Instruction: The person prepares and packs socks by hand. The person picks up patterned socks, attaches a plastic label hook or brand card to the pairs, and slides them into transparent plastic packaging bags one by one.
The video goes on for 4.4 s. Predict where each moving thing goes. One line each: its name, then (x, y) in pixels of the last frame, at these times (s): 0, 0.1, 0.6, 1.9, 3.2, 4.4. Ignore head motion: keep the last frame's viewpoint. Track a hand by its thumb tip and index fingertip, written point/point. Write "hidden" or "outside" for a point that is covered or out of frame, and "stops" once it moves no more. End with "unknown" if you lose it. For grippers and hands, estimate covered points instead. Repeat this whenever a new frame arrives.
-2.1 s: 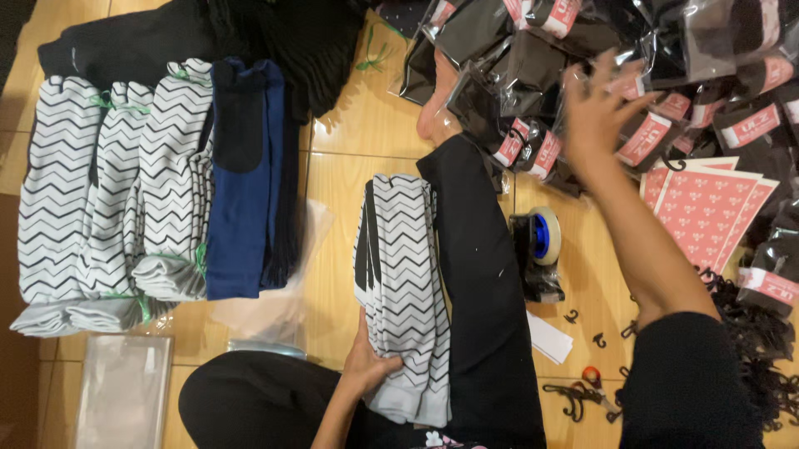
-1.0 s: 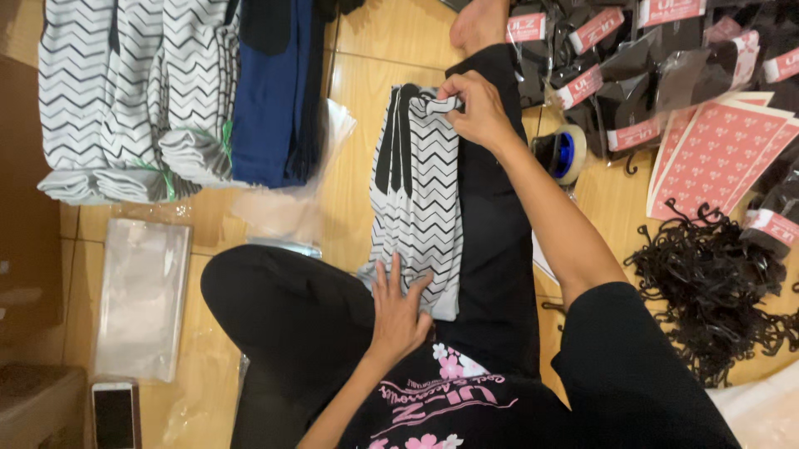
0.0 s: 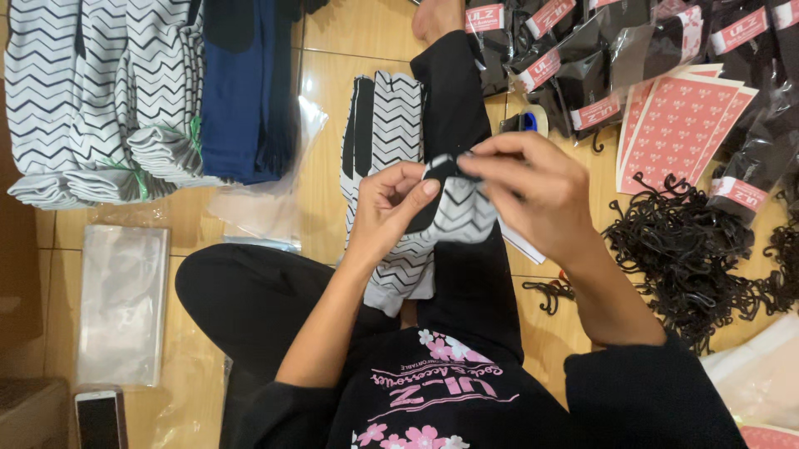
grey zigzag sock pair: (456, 206) (465, 207) (494, 214) (462, 266) (482, 292) (464, 268)
black plastic hook: hidden hidden hidden hidden (477, 233) (466, 192)
left hand: (447, 183)/(449, 166) (456, 199)/(461, 187) (470, 284)/(462, 268) (474, 241)/(476, 236) (492, 240)/(477, 261) (467, 226)/(445, 196)
right hand: (484, 172)/(462, 165) (488, 205)/(472, 177) (513, 93)/(524, 90) (649, 242)/(674, 218) (483, 218)/(476, 214) (528, 234)/(528, 227)

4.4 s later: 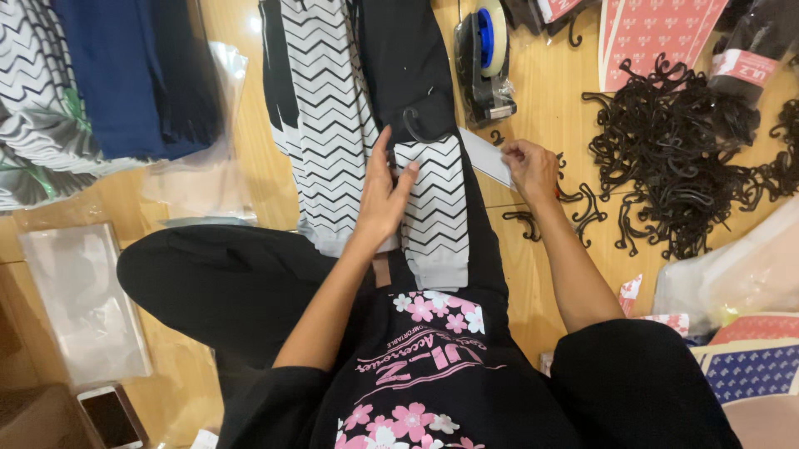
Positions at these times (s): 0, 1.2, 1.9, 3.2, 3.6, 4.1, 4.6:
grey zigzag sock pair: (433, 210) (444, 216) (454, 211) (455, 222) (460, 222) (500, 183) (444, 201)
black plastic hook: (413, 125) (438, 125) (434, 120) (450, 128) (475, 106) (514, 73) (401, 105)
pink ULZ label band: (487, 158) (446, 188) (454, 174) (442, 180) (449, 176) (495, 152) (424, 170)
bunch of clear plastic bags: (202, 168) (202, 168) (202, 168) (207, 158) (218, 123) (130, 139) (167, 155)
left hand: (419, 166)/(392, 133) (431, 173)/(430, 169) (440, 162)/(434, 164) (238, 160)/(200, 160) (231, 163)/(225, 167) (146, 168)/(140, 198) (188, 166)/(183, 164)
right hand: (505, 158)/(504, 150) (474, 176)/(469, 168) (487, 96)/(505, 86) (413, 206)/(458, 162) (437, 193)/(463, 157) (510, 167)/(525, 125) (443, 171)/(447, 125)

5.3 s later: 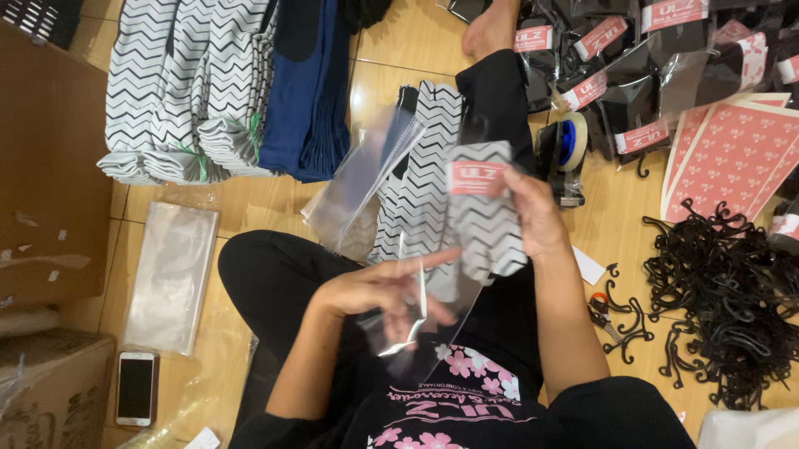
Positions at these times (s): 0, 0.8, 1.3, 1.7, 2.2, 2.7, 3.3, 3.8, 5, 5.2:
grey zigzag sock pair: (484, 210) (528, 260) (544, 258) (522, 260) (499, 251) (494, 223) (466, 175) (554, 277) (545, 275) (539, 267)
black plastic hook: (481, 128) (528, 164) (513, 182) (485, 173) hidden hidden hidden (595, 317) hidden hidden
pink ULZ label band: (479, 178) (528, 240) (542, 254) (520, 246) (496, 234) (486, 185) (460, 149) (555, 272) (527, 300) (522, 305)
clear plastic bag: (418, 306) (430, 184) (421, 169) (457, 179) (494, 170) (492, 180) (469, 169) (546, 267) (547, 267) (543, 248)
left hand: (401, 303)/(449, 243) (417, 182)/(401, 153) (415, 170)/(400, 143) (463, 200)/(444, 136) (492, 219)/(493, 204) (492, 204)/(491, 199) (517, 249)/(506, 244) (539, 248)/(527, 199) (559, 279)/(541, 202) (571, 260)/(563, 199)
right hand: (513, 177)/(489, 184) (544, 243)/(564, 205) (549, 249)/(552, 197) (531, 241)/(535, 207) (501, 234)/(521, 214) (503, 244)/(505, 244) (534, 268)/(539, 230) (548, 227)/(552, 209) (727, 233)/(629, 245) (631, 236)/(628, 221)

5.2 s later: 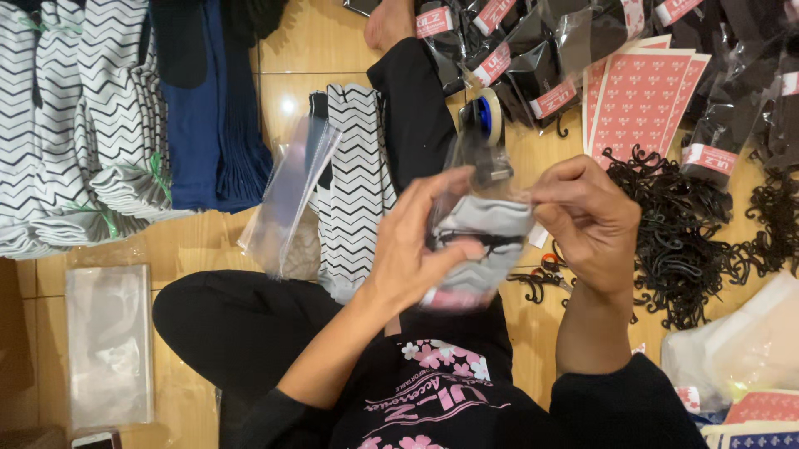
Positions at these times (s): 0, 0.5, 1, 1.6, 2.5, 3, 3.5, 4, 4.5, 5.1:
grey zigzag sock pair: (474, 249) (429, 184) (436, 181) (437, 179) (445, 181) (492, 81) outside outside outside hidden
grey zigzag sock pair: (355, 187) (355, 187) (355, 187) (355, 187) (355, 187) (355, 187) (374, 191) (351, 183) (327, 187) (447, 209)
black plastic hook: hidden (405, 115) (422, 118) (430, 114) hidden hidden hidden hidden hidden hidden
pink ULZ label band: (452, 298) (422, 155) (431, 145) (435, 142) (442, 148) hidden hidden hidden hidden hidden
clear plastic bag: (474, 231) (429, 196) (436, 183) (437, 179) (445, 181) (492, 81) outside outside outside hidden
bunch of clear plastic bags: (287, 193) (287, 193) (287, 193) (287, 193) (287, 193) (247, 188) (251, 181) stops
left hand: (486, 244)/(468, 185) (439, 259)/(439, 255) (427, 226)/(417, 241) (409, 222)/(402, 235) (428, 194)/(422, 206) (281, 167)/(243, 141) (386, 254)/(345, 212) (369, 257)/(335, 224) (379, 262)/(312, 233) (449, 288)/(427, 252)
right hand: (538, 208)/(533, 194) (476, 256)/(478, 252) (469, 239)/(485, 246) (491, 182)/(494, 187) (453, 237)/(448, 170) (409, 68)/(416, 29) (390, 113)/(391, 98) (365, 104)/(368, 89) (368, 130)/(365, 113) (446, 119)/(475, 101)

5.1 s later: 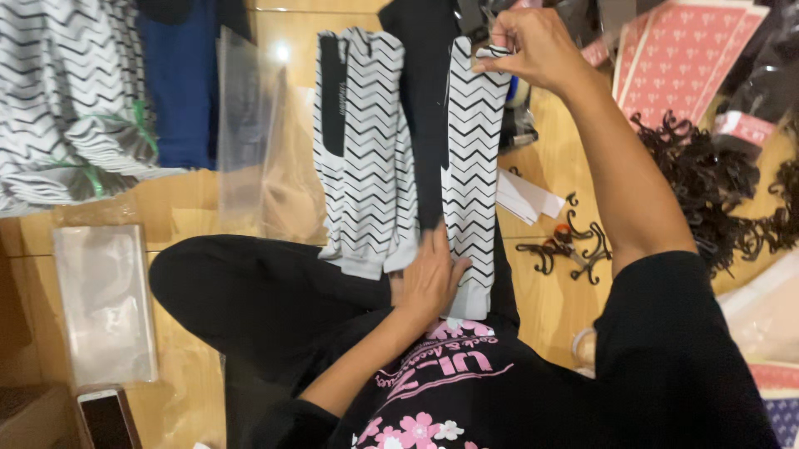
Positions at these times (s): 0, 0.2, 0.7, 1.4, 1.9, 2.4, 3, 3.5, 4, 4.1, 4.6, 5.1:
grey zigzag sock pair: (474, 175) (481, 191) (469, 242) (493, 266) (481, 233) (474, 246) (493, 246) (486, 239) stops
black plastic hook: hidden hidden hidden (470, 216) (509, 187) (452, 170) (481, 189) (469, 164) stops
pink ULZ label band: hidden hidden hidden hidden hidden (511, 187) (491, 189) (503, 209) (476, 218) (474, 217) (482, 211) (484, 211)
left hand: (465, 258)/(444, 220) (478, 210)/(491, 193) (459, 204)/(444, 194) (494, 219)/(475, 246) (500, 266)/(441, 197) (454, 231)/(444, 194) (465, 208)/(467, 187) (448, 217)/(451, 208) (466, 200)/(459, 198) (466, 200)/(460, 201) (466, 202)/(458, 206) (476, 198)/(463, 201)
right hand: (475, 71)/(511, 50) (510, 134)/(520, 137) (574, 212)/(585, 192) (495, 204)/(475, 204) (488, 232)/(505, 172) (524, 193)/(525, 180) (514, 188)/(515, 176) (513, 218)/(506, 198) (491, 208)/(488, 206) (488, 206)/(487, 205) (521, 124)/(526, 126) (492, 203)/(495, 203)

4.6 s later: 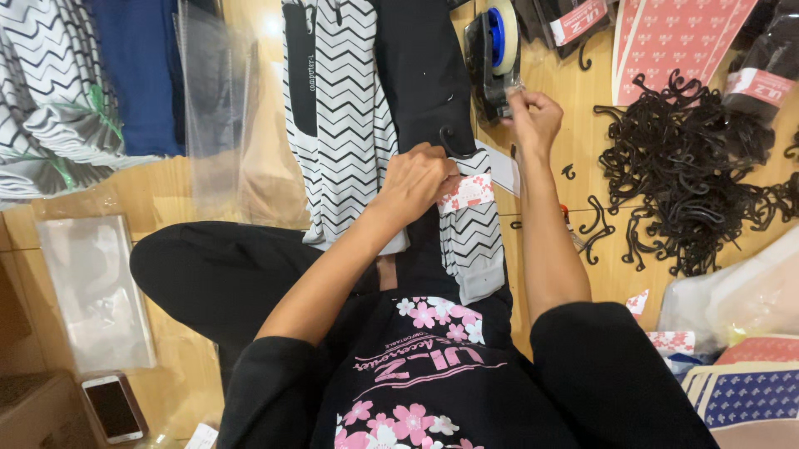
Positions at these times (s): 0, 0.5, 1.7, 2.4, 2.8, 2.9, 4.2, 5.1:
grey zigzag sock pair: (471, 224) (475, 224) (342, 162) (400, 191) (411, 207) (414, 210) (421, 217) (389, 199)
black plastic hook: (448, 138) (454, 138) (323, 78) (355, 100) (368, 115) (375, 127) (347, 143) (330, 129)
pink ULZ label band: (467, 192) (469, 193) (345, 173) (382, 165) (403, 193) (409, 205) (408, 206) (384, 192)
clear plastic bag: hidden hidden (277, 199) (223, 181) (149, 139) (145, 157) (299, 159) (328, 123)
bunch of clear plastic bags: (222, 112) (222, 112) (279, 234) (174, 287) stops
left hand: (450, 183)/(441, 187) (461, 178)/(447, 183) (267, 251)/(286, 212) (195, 242)/(194, 240) (220, 208)/(219, 219) (211, 195)/(213, 176) (353, 206)/(315, 128) (351, 167)/(334, 130)
right hand: (510, 95)/(516, 97) (476, 184)/(480, 183) (343, 230)/(329, 186) (394, 152)/(377, 150) (421, 194)/(432, 124) (431, 203)/(435, 132) (416, 190)/(413, 121) (390, 190)/(390, 156)

